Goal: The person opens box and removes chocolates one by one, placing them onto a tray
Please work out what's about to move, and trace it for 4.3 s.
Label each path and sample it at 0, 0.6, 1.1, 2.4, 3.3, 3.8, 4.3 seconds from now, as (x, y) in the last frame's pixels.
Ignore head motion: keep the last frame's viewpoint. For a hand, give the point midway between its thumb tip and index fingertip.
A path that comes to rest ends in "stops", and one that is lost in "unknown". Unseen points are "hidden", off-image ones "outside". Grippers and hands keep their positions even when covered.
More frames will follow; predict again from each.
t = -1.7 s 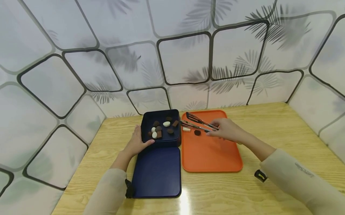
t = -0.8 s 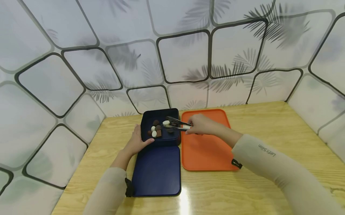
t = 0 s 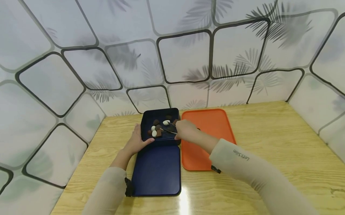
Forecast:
metal tongs: (175, 130) (174, 130) (178, 127) (212, 127) (223, 130) (225, 133) (220, 138)
dark oval chocolate: (170, 130) (169, 129) (164, 122) (192, 121) (202, 126) (203, 128) hidden
right hand: (177, 138) (178, 137) (181, 135) (214, 132) (225, 135) (226, 139) (221, 143)

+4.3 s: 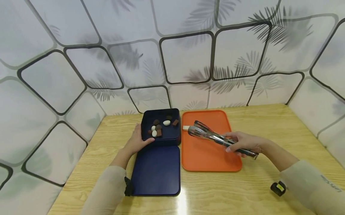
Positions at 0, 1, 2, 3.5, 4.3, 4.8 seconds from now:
metal tongs: (220, 139) (202, 132) (179, 134) (179, 132) (191, 130) (206, 129)
brown rectangular chocolate: (159, 133) (159, 133) (159, 133) (159, 130) (168, 124) (182, 123)
right hand: (222, 144) (201, 134) (180, 137) (182, 140) (195, 139) (210, 139)

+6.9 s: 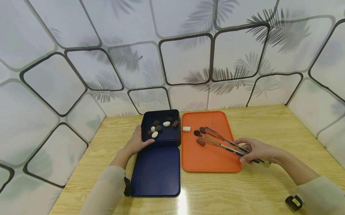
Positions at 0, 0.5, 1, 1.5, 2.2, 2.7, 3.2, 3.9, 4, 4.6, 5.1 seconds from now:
metal tongs: (232, 147) (225, 139) (211, 135) (207, 132) (188, 129) (171, 137) (169, 129) (171, 129) (173, 128) (174, 130) (175, 132)
brown rectangular chocolate: (175, 124) (175, 124) (175, 124) (175, 124) (175, 124) (175, 124) (175, 124) (169, 124) (168, 125) (162, 125) (162, 125)
white oval chocolate: (167, 124) (167, 124) (167, 124) (167, 124) (167, 124) (167, 124) (165, 123) (157, 125) stops
right hand: (236, 151) (227, 144) (214, 140) (209, 136) (188, 132) (168, 139) (165, 131) (168, 132) (171, 131) (176, 135) (175, 137)

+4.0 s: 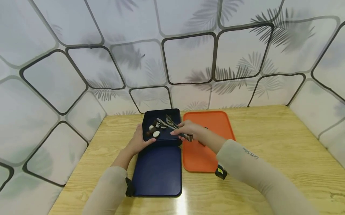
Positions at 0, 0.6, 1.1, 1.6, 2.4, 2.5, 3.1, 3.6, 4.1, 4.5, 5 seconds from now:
metal tongs: (175, 128) (176, 130) (176, 131) (176, 131) (182, 129) (182, 130) (177, 132) (176, 133) (180, 128) (187, 127) (202, 129)
brown rectangular chocolate: (169, 124) (163, 125) (164, 125) (163, 124) (166, 126) (166, 126) (166, 126) (165, 126) (165, 120) (169, 117) (182, 117)
right hand: (173, 130) (178, 135) (177, 137) (177, 135) (181, 132) (181, 132) (178, 138) (176, 136) (179, 131) (186, 131) (203, 134)

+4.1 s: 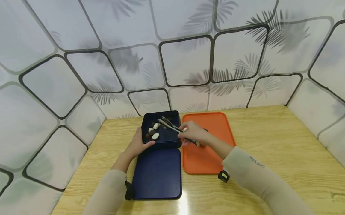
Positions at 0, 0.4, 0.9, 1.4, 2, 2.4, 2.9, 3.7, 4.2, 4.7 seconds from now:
metal tongs: (178, 130) (185, 129) (200, 131) (224, 138) (231, 151) (234, 151) (233, 148) (223, 136) (208, 127) (193, 124)
brown rectangular chocolate: (163, 122) (168, 119) (180, 119) (203, 125) (210, 139) stops
right hand: (178, 133) (185, 132) (201, 135) (226, 142) (235, 157) (238, 157) (238, 153) (226, 141) (211, 132) (196, 128)

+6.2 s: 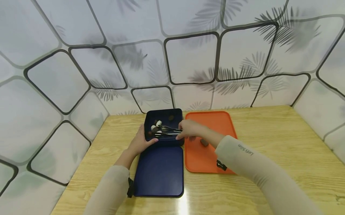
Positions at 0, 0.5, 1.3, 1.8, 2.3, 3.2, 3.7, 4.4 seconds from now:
metal tongs: (175, 131) (174, 132) (176, 128) (185, 124) (193, 120) (222, 121) (238, 129) (241, 137)
white oval chocolate: (158, 133) (158, 133) (158, 126) (166, 120) (172, 115) (201, 115) (216, 123) (221, 132)
right hand: (177, 135) (176, 135) (179, 132) (188, 131) (195, 128) (226, 128) (244, 137) (247, 145)

